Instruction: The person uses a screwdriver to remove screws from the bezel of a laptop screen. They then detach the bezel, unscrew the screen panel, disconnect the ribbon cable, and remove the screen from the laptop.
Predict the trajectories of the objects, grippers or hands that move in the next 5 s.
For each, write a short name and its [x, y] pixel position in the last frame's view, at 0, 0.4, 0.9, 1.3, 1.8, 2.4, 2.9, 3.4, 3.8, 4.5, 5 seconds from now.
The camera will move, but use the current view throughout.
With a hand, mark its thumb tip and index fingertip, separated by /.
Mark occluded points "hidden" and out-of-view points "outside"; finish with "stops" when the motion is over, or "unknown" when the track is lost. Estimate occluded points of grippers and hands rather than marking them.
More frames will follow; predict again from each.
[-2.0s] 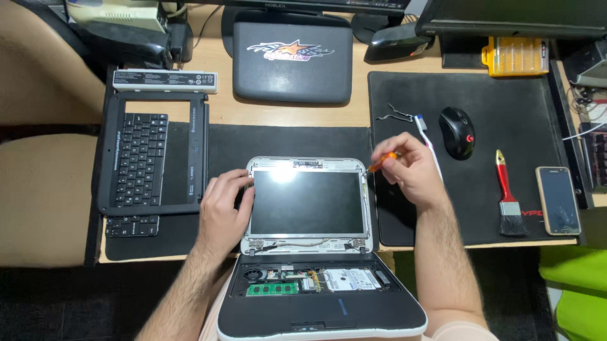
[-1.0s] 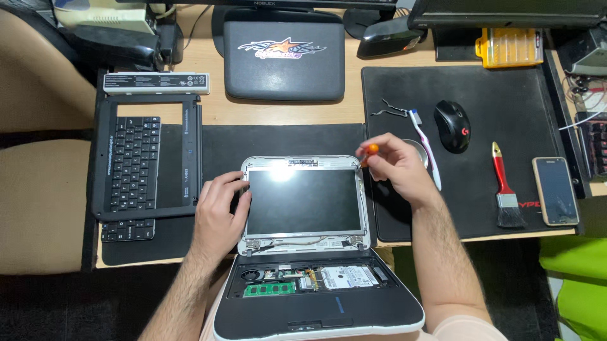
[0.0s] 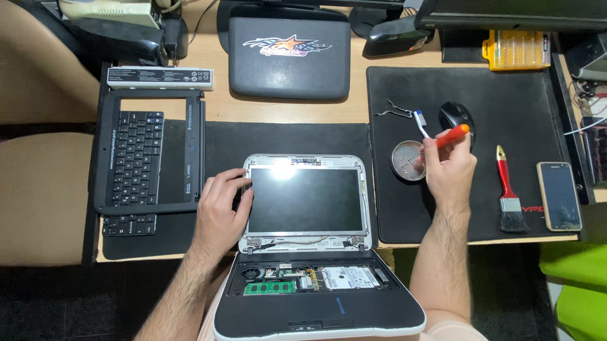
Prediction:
orange-handled screwdriver: [446, 139] [447, 137] [299, 190] [243, 210] [246, 209] [233, 224] [240, 224] [234, 222] [235, 220] [236, 218] [236, 212]
left hand: [249, 189]/[251, 181] [244, 190]/[249, 181] [235, 227]/[236, 202] [239, 240]/[240, 203] stops
right hand: [423, 139]/[435, 139] [434, 135]/[436, 138] [292, 204]/[285, 194] [240, 226]/[234, 206] [241, 225]/[235, 206] [236, 238]/[218, 230] [235, 238]/[231, 221] [227, 236]/[218, 220] [235, 218]/[223, 222] [236, 213]/[219, 210] [235, 214]/[222, 205]

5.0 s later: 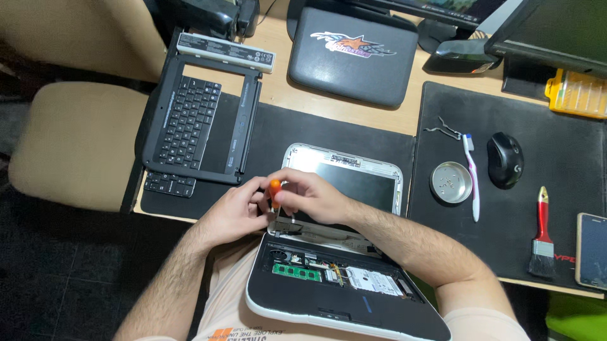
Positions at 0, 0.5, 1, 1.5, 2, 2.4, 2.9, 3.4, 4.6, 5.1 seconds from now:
orange-handled screwdriver: [275, 194] [288, 179] [465, 179] [508, 195] [431, 226] [431, 227] [420, 243] [432, 247] [426, 241] [425, 236]
right hand: [275, 196]/[263, 185] [293, 174]/[277, 163] [440, 184]/[450, 173] [493, 187]/[501, 189] [416, 231]/[436, 207] [415, 232]/[433, 208] [409, 250]/[418, 237] [426, 253]/[430, 244] [448, 245]/[425, 228] [440, 240]/[421, 229]

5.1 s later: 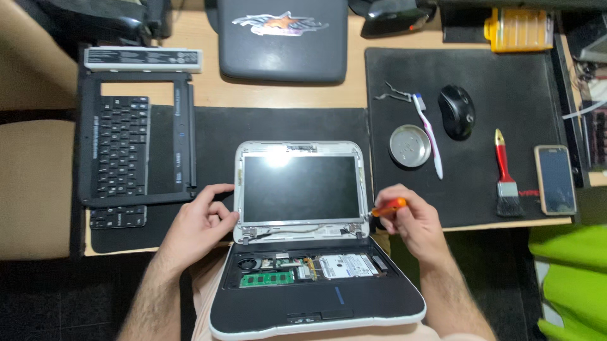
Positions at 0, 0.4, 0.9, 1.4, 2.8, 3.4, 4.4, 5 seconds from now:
orange-handled screwdriver: [389, 207] [393, 201] [449, 162] [412, 141] [236, 148] [239, 140] [236, 148] [238, 145]
left hand: [233, 218]/[234, 190] [231, 219]/[232, 189] [234, 219]/[233, 191] [235, 201]/[232, 182] [231, 178]/[237, 176] stops
right hand: [403, 207]/[385, 200] [400, 202]/[390, 180] [418, 156]/[426, 155] [385, 146]/[405, 125] [239, 152]/[225, 133] [242, 148]/[226, 123] [234, 143]/[231, 136] [244, 134]/[225, 129]

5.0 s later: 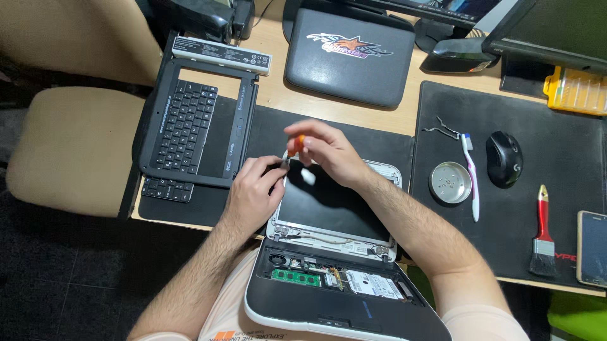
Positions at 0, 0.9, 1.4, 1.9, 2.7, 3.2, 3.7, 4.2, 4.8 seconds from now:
orange-handled screwdriver: [295, 147] [294, 147] [295, 147] [297, 145] [378, 140] [505, 183] [440, 213] [445, 209] [450, 201]
white and gray open laptop: [331, 252] [331, 252] [331, 251] [331, 252] [332, 251] [335, 250] [341, 251] [341, 243] [346, 229]
LCD screen panel: [335, 202] [335, 202] [335, 202] [335, 202] [335, 202] [335, 202] [335, 202] [339, 192] [349, 182]
left hand: [280, 176]/[285, 172] [278, 176]/[285, 172] [280, 176]/[285, 172] [279, 176]/[285, 172] [278, 176]/[287, 170] [278, 176]/[287, 165] [294, 186]/[286, 155] [276, 170]/[285, 148] [271, 153]/[278, 132]
right hand: [303, 138]/[286, 130] [304, 134]/[288, 139] [296, 142]/[289, 134] [292, 151]/[289, 129] [390, 131]/[381, 128] [481, 176]/[489, 176] [426, 211]/[416, 194] [433, 205]/[421, 190] [433, 199]/[429, 205]

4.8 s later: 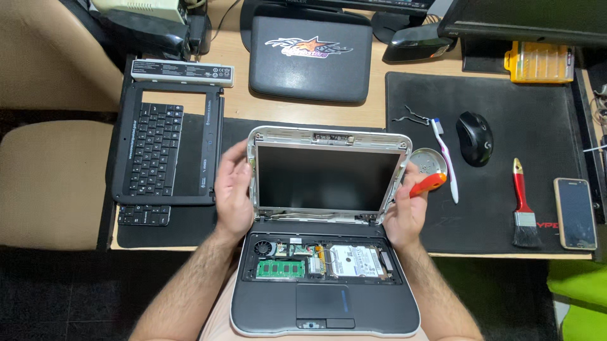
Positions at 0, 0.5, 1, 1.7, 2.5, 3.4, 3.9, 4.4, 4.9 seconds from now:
orange-handled screwdriver: [424, 186] [422, 184] [430, 194] [447, 214] [431, 237] [439, 234] [430, 230] [425, 208] [388, 199]
white and gray open laptop: [321, 229] [323, 223] [323, 223] [324, 214] stops
LCD screen panel: [326, 180] [329, 173] [330, 176] [333, 198] [322, 247] [319, 238] [320, 238] [319, 241] [319, 245]
left hand: [240, 164]/[244, 142] [270, 163]/[264, 131] [287, 150]/[269, 142] [262, 195]/[268, 195] [252, 247]/[260, 238] [249, 241]/[254, 235] [234, 237]/[254, 235] [296, 220]/[298, 217] [333, 213]/[331, 210]
right hand: [408, 186]/[406, 192] [396, 181]/[411, 186] [391, 183]/[415, 194] [392, 203]/[421, 215] [394, 255]/[422, 247] [394, 254]/[429, 245] [389, 252]/[421, 241] [412, 210]/[404, 223] [369, 208]/[393, 181]

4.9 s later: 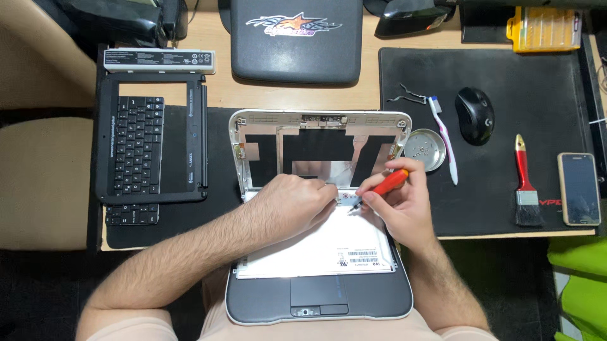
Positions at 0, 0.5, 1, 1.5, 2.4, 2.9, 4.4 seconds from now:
orange-handled screwdriver: [384, 186] [379, 186] [378, 187] [378, 189] [371, 191] [379, 191] [434, 195]
left hand: [327, 203]/[326, 199] [326, 195]/[327, 193] [325, 194]/[327, 191] [325, 194]/[329, 191] [325, 193]/[328, 191] [326, 192]/[326, 191] [286, 196]/[294, 184]
right hand: [365, 196]/[389, 167] [363, 197]/[386, 170] [363, 196]/[385, 175] [360, 198]/[384, 180] [354, 200]/[376, 184] [361, 196]/[387, 181] [419, 194]/[426, 188]

